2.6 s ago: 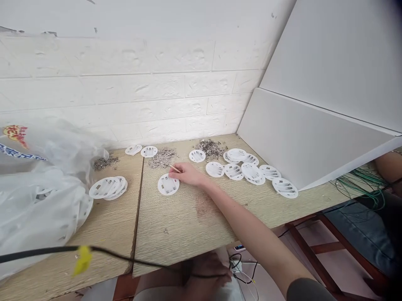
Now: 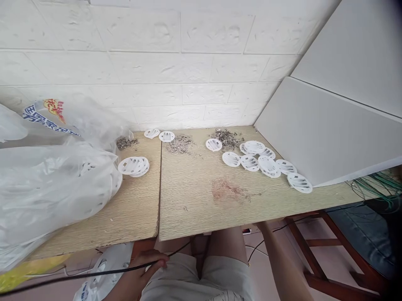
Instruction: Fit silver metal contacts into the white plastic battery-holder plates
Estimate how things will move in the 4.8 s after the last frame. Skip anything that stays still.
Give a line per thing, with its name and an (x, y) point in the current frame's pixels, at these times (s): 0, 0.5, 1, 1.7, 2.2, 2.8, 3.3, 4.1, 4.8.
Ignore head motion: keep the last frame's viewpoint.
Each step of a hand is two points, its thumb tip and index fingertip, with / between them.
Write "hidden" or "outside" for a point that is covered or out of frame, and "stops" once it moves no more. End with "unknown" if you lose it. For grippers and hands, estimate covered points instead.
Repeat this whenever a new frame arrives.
white round plastic battery-holder plate: hidden (283, 291) (242, 200) (196, 157) (187, 158) (191, 156) (183, 156) (189, 155) (189, 155)
thin wooden stick: hidden (267, 263) hidden hidden hidden (199, 151) stops
left hand: (164, 258)/(169, 260) (162, 267)/(166, 265) unknown

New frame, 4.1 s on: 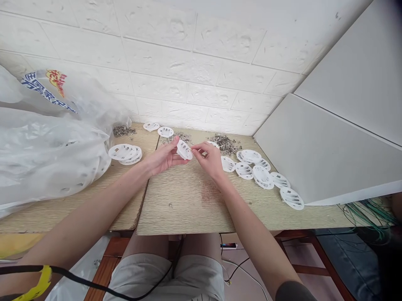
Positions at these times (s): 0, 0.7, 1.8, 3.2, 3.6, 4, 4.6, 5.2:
white round plastic battery-holder plate: (184, 150) (184, 150) (187, 157) (180, 159) stops
thin wooden stick: (194, 150) (193, 151) hidden (186, 157) stops
left hand: (179, 136)/(187, 146) (179, 135)/(186, 146) (188, 144)/(189, 153) (185, 142)/(183, 162) (186, 145)/(183, 162) (186, 144)/(184, 161) (186, 145)/(184, 161) (182, 142)/(183, 156)
right hand: (194, 150)/(189, 149) (193, 151)/(189, 151) (193, 154)/(190, 157) (190, 160)/(187, 159) (189, 160)/(186, 162) stops

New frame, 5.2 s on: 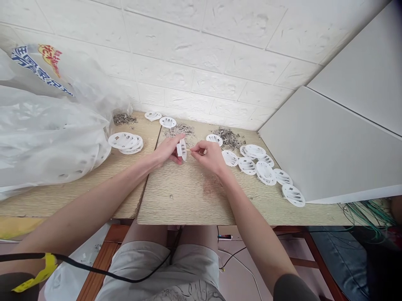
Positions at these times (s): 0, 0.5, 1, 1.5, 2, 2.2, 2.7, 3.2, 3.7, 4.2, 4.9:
white round plastic battery-holder plate: (182, 150) (182, 150) (182, 151) (183, 150) (183, 153) (184, 153) (186, 147) (189, 150) (191, 144) (187, 159) (187, 166)
thin wooden stick: (190, 150) (190, 152) (188, 154) (190, 153) (188, 153) (190, 150) (197, 142) (197, 145) (196, 146) (198, 147) (193, 154)
left hand: (186, 133)/(186, 148) (185, 133)/(186, 147) (188, 135)/(188, 149) (187, 134)/(187, 148) (187, 137)/(186, 149) (188, 138)/(187, 150) (186, 137)/(188, 142) (193, 145)/(189, 143) (189, 146)/(185, 151) (192, 152)/(190, 155) (190, 161)/(184, 164)
right hand: (194, 152)/(192, 154) (193, 154)/(190, 155) (191, 155)/(189, 159) (194, 154)/(192, 157) (193, 155)/(191, 160) (192, 155)/(190, 161) (193, 144)/(193, 144) (194, 145)/(196, 149) (193, 146)/(191, 147) (191, 154)/(191, 152) (188, 162)/(193, 162)

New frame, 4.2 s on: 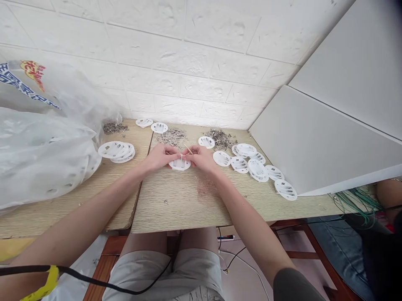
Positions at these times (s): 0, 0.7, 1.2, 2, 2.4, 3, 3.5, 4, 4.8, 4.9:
white round plastic battery-holder plate: (180, 163) (180, 170) (179, 175) (175, 161) (132, 137) (128, 144) (129, 145) (146, 141) hidden hidden
white round plastic battery-holder plate: (206, 142) (206, 142) (206, 142) (206, 142) (206, 142) (206, 142) (206, 142) (204, 140) (196, 137) (194, 137)
thin wooden stick: (190, 150) (185, 157) (182, 157) (185, 146) (198, 141) (213, 135) (209, 143) (200, 148) (212, 135) (210, 134)
left hand: (184, 156)/(182, 159) (182, 165)/(177, 168) (180, 166)/(174, 168) (184, 169)/(190, 152) (141, 136)/(142, 132) (135, 147)/(133, 145) (134, 144)/(132, 142) (144, 137)/(147, 135) (151, 148)/(158, 147) (149, 148)/(155, 147)
right hand: (182, 158)/(183, 156) (181, 166)/(186, 166) (183, 166)/(188, 167) (179, 151)/(182, 152) (207, 135)/(202, 139) (212, 138)/(210, 143) (207, 143)/(206, 141) (207, 149)/(203, 145) (202, 135)/(204, 140) (201, 136)/(203, 141)

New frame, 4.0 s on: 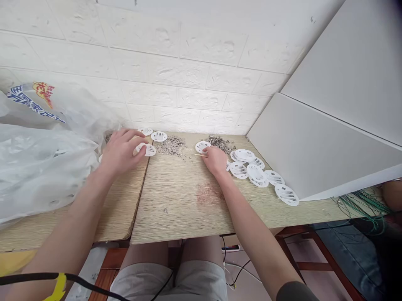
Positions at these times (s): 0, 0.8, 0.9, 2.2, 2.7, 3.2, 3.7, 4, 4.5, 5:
white round plastic battery-holder plate: (146, 150) hidden hidden (131, 146) stops
white round plastic battery-holder plate: (203, 147) (193, 145) (192, 146) (169, 156) (171, 158) (176, 156) (178, 158) (180, 159) (181, 160) (181, 162)
thin wooden stick: (200, 155) (210, 142) (208, 141) (193, 156) (195, 152) (198, 151) (200, 150) (201, 151) (200, 152) (197, 149)
left hand: (145, 146)/(147, 144) (151, 157)/(158, 155) (149, 156)/(155, 155) (173, 158)/(173, 151) (177, 163)/(176, 155) (180, 166)/(182, 152) (182, 167)/(186, 154) (183, 169)/(187, 152) stops
right hand: (206, 156)/(202, 152) (200, 143)/(202, 147) (198, 143)/(201, 149) (191, 157)/(191, 159) (191, 154)/(190, 155) (191, 152)/(187, 153) (185, 155)/(187, 153) (187, 154)/(187, 151) (186, 155)/(186, 155) (186, 158)/(188, 157)

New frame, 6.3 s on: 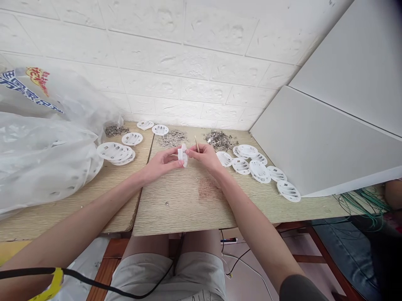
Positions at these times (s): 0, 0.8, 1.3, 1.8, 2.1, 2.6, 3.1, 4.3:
white round plastic battery-holder plate: (183, 156) (183, 155) (182, 155) (179, 150) (178, 149) (177, 149) (177, 150) (178, 153)
thin wooden stick: (197, 144) (196, 145) (195, 143) (194, 145) (188, 149) (187, 149) (186, 151) (185, 152)
left hand: (186, 162)/(191, 149) (187, 164)/(188, 147) (187, 164)/(190, 149) (179, 152)/(186, 149) (176, 150)/(183, 147) (172, 147)/(181, 144) (173, 148)/(182, 146) (178, 156)/(183, 151)
right hand: (185, 151)/(188, 154) (187, 151)/(192, 157) (186, 149)/(189, 157) (191, 141)/(186, 151) (189, 147)/(188, 157) (188, 148)/(188, 157) (188, 151)/(190, 160) (188, 153)/(190, 161)

